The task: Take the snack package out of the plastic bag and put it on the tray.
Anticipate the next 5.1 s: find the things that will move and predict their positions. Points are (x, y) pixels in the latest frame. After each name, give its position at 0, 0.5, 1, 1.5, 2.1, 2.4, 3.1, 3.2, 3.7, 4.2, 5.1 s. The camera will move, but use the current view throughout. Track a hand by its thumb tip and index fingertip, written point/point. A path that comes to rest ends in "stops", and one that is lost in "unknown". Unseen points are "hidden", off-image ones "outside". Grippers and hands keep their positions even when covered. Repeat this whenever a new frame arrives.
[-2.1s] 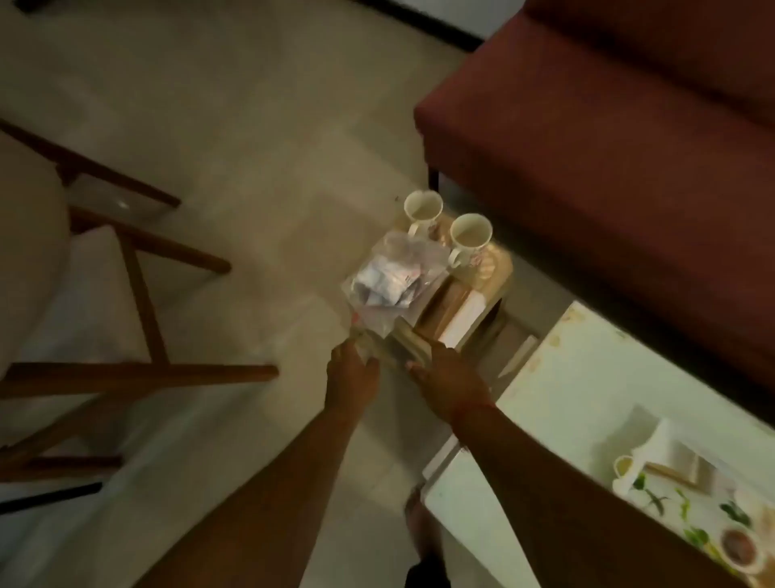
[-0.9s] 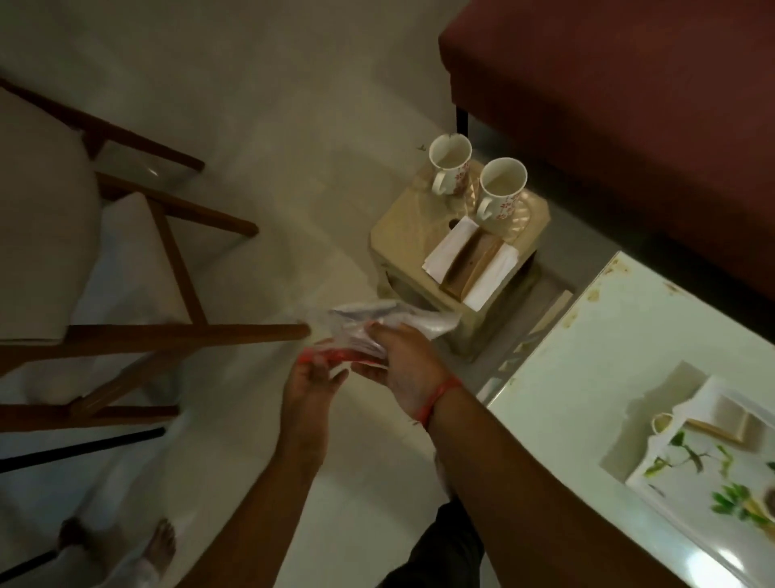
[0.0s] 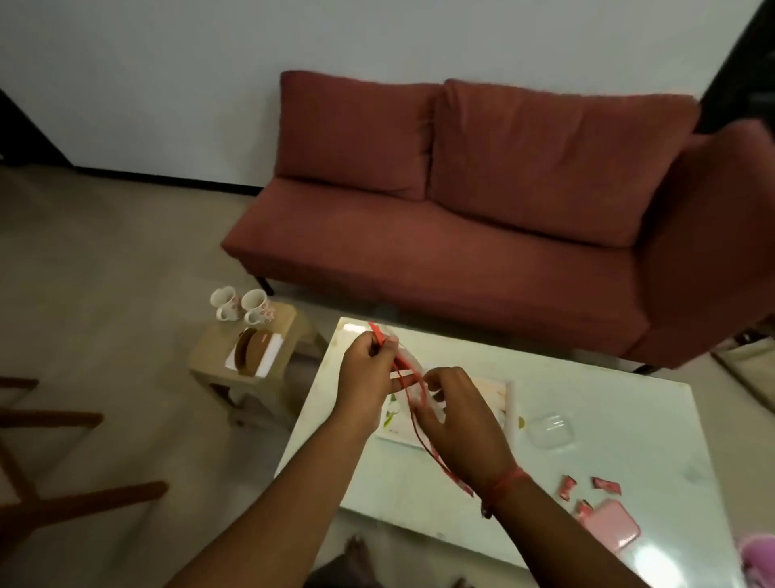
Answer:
clear zip bag with red seal: (409, 386) (442, 364) (406, 399) (483, 417) (505, 381) (488, 385) (475, 367) (473, 361) (451, 319) (453, 324) (486, 386)
dark salted peanuts packet: hidden hidden (394, 431) (475, 455) (498, 413) (481, 404) (473, 385) (473, 385) (459, 356) (440, 348) (451, 357)
yellow and red snack packet: hidden hidden hidden hidden hidden hidden hidden hidden (414, 353) (404, 338) hidden
left hand: (393, 338)/(396, 335) (407, 280)/(412, 279) (397, 300)/(398, 295) (478, 325)/(498, 309) (529, 254)/(550, 243) (471, 247)/(489, 262) (463, 284)/(467, 291) (454, 275)/(459, 283) (368, 221)/(373, 223) (410, 221)/(419, 221) (474, 249)/(483, 248)
right hand: (411, 396)/(418, 386) (485, 402)/(483, 418) (463, 398)/(440, 396) (479, 402)/(463, 389) (518, 321)/(503, 327) (486, 317)/(494, 306) (486, 304)/(488, 301) (503, 303)/(507, 303) (586, 320)/(590, 319) (567, 330)/(557, 328) (488, 334)/(489, 339)

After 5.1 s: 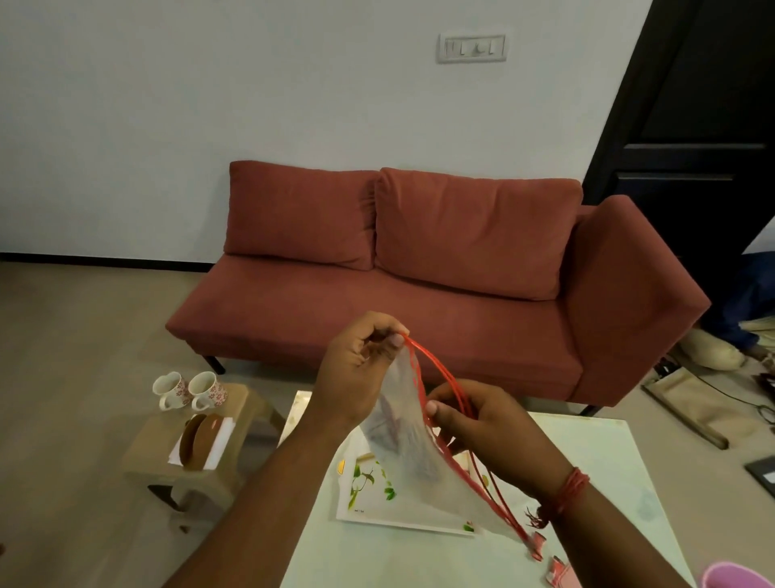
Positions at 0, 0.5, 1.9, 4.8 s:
clear zip bag with red seal: (426, 455) (443, 460) (456, 448) (552, 450)
dark salted peanuts packet: (394, 430) (432, 452) (446, 471) (485, 511)
left hand: (403, 333)/(409, 333) (426, 333)/(434, 333) (429, 361)/(439, 370) (497, 429)/(508, 380)
right hand: (423, 406)/(424, 410) (442, 382)/(440, 398) (446, 384)/(442, 390) (467, 453)/(462, 449)

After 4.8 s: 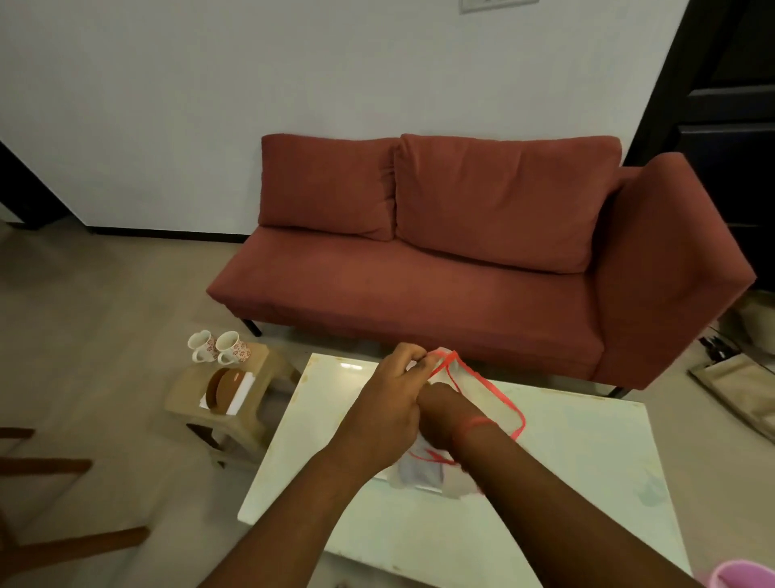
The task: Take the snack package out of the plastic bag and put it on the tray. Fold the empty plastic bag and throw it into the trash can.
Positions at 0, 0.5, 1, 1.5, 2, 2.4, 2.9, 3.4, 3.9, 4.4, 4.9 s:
clear zip bag with red seal: (472, 412) (514, 455) (471, 432) (427, 476) (355, 428) (305, 421) (293, 445) (333, 422) (385, 422) (472, 445) (470, 437)
dark salted peanuts packet: (423, 467) (432, 445) (441, 425) (403, 433) (371, 371) (416, 396) (398, 423) stops
yellow and red snack packet: hidden hidden hidden hidden (357, 385) (411, 429) (401, 465) stops
left hand: (422, 388)/(438, 343) (468, 434)/(470, 387) (442, 431)/(432, 380) (386, 429)/(400, 384) (339, 376)/(338, 356) (290, 393)/(287, 364) (280, 417)/(277, 386) (321, 394)/(311, 367) (354, 365)/(351, 347) (415, 396)/(417, 376) (419, 375)/(437, 379)
right hand: (412, 412)/(413, 409) (458, 438)/(459, 432) (431, 434)/(437, 418) (393, 434)/(405, 412) (365, 385)/(373, 361) (405, 411)/(414, 393) (404, 456)/(414, 455) (325, 421)/(342, 407) (438, 454)/(434, 447) (601, 374)/(589, 385) (534, 429)/(527, 409)

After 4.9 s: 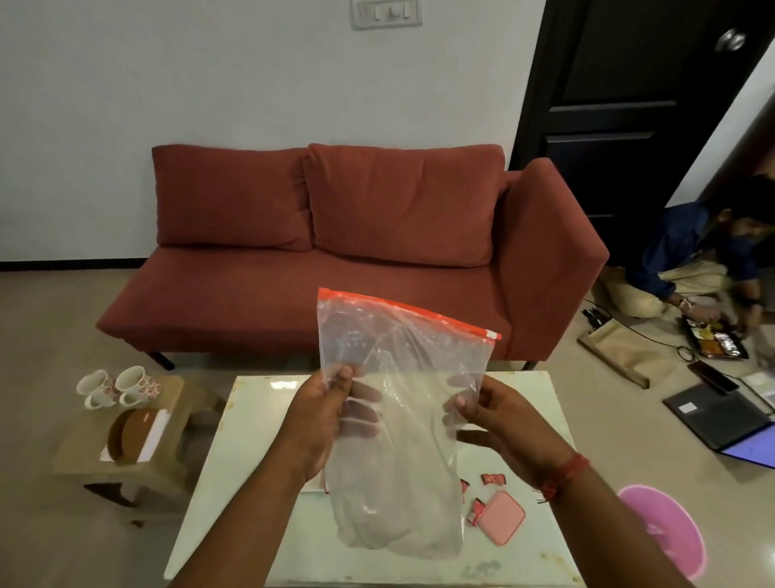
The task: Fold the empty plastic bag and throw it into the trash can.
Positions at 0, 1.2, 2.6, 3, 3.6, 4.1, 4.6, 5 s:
clear zip bag with red seal: (400, 418) (356, 331) (368, 311) (377, 354) (367, 330) (372, 324) (370, 343) (366, 336)
left hand: (346, 370)/(363, 371) (276, 307)/(283, 290) (261, 244)/(266, 235) (322, 287)/(318, 256) (324, 285)/(343, 300) (329, 293)/(335, 279) (309, 294)/(327, 276) (308, 295)/(314, 296)
right hand: (452, 399)/(446, 383) (434, 314)/(405, 293) (420, 302)/(421, 286) (422, 302)/(414, 294) (369, 308)/(366, 291) (396, 285)/(384, 285) (403, 294)/(381, 284) (398, 321)/(385, 271)

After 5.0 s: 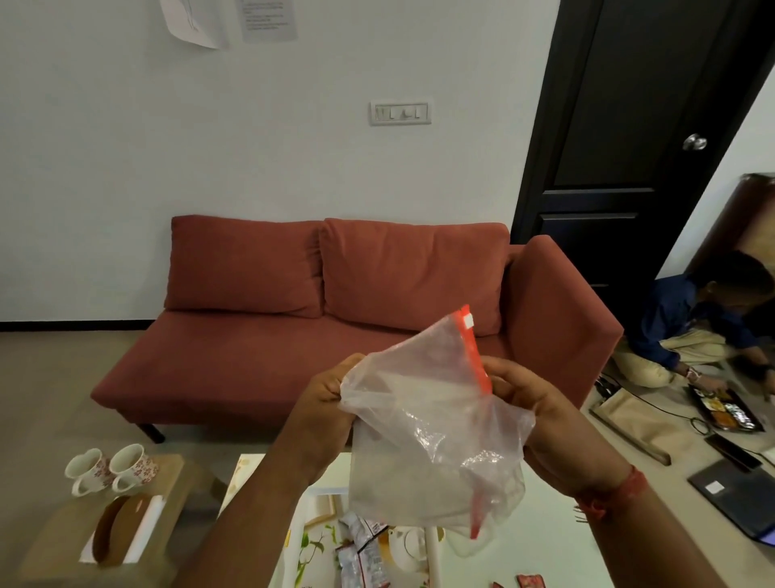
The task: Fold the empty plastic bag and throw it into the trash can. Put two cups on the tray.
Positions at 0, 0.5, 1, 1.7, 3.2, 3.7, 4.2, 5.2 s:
clear zip bag with red seal: (434, 434) (434, 424) (414, 437) (403, 432) outside outside outside hidden
dark salted peanuts packet: (363, 529) (363, 529) (363, 529) (363, 529) (363, 529) (363, 529) (363, 529) (391, 491)
left hand: (376, 390)/(391, 395) (355, 365)/(380, 342) (380, 417)/(382, 354) (372, 413)/(376, 391) outside/(630, 585) outside/(580, 579) (331, 578)/(315, 555) (353, 564)/(347, 541)
right hand: (476, 423)/(460, 370) (488, 413)/(489, 434) (468, 399)/(447, 356) (405, 409)/(400, 402) outside outside (412, 560)/(428, 544) (394, 500)/(396, 487)

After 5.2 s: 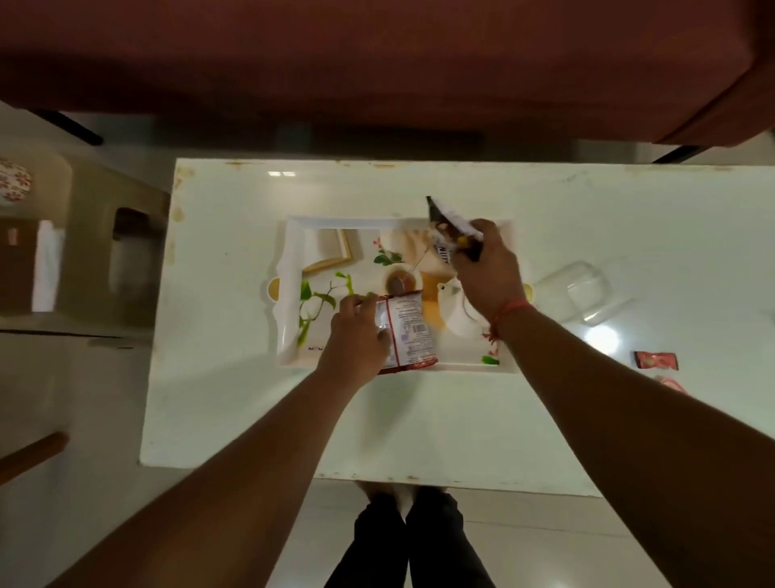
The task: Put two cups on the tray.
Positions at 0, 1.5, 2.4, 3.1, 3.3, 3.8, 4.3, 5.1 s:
dark salted peanuts packet: (453, 230) (509, 250) (509, 250) (509, 250) (509, 250) hidden hidden hidden
yellow and red snack packet: (406, 331) (479, 366) (511, 321) (498, 321) (498, 321) hidden hidden hidden
white floral mug with round rim: (12, 182) (12, 182) (12, 182) (12, 182) (12, 182) (12, 182) (12, 182) (12, 149)
left hand: (385, 330)/(373, 297) (447, 372)/(465, 362) (477, 371)/(482, 330) (409, 347)/(395, 294) (328, 319)/(306, 265) outside outside outside
right hand: (461, 246)/(464, 225) (492, 328)/(474, 338) (534, 324)/(536, 313) (477, 332)/(496, 307) (359, 326)/(384, 270) (15, 269)/(73, 223) outside outside

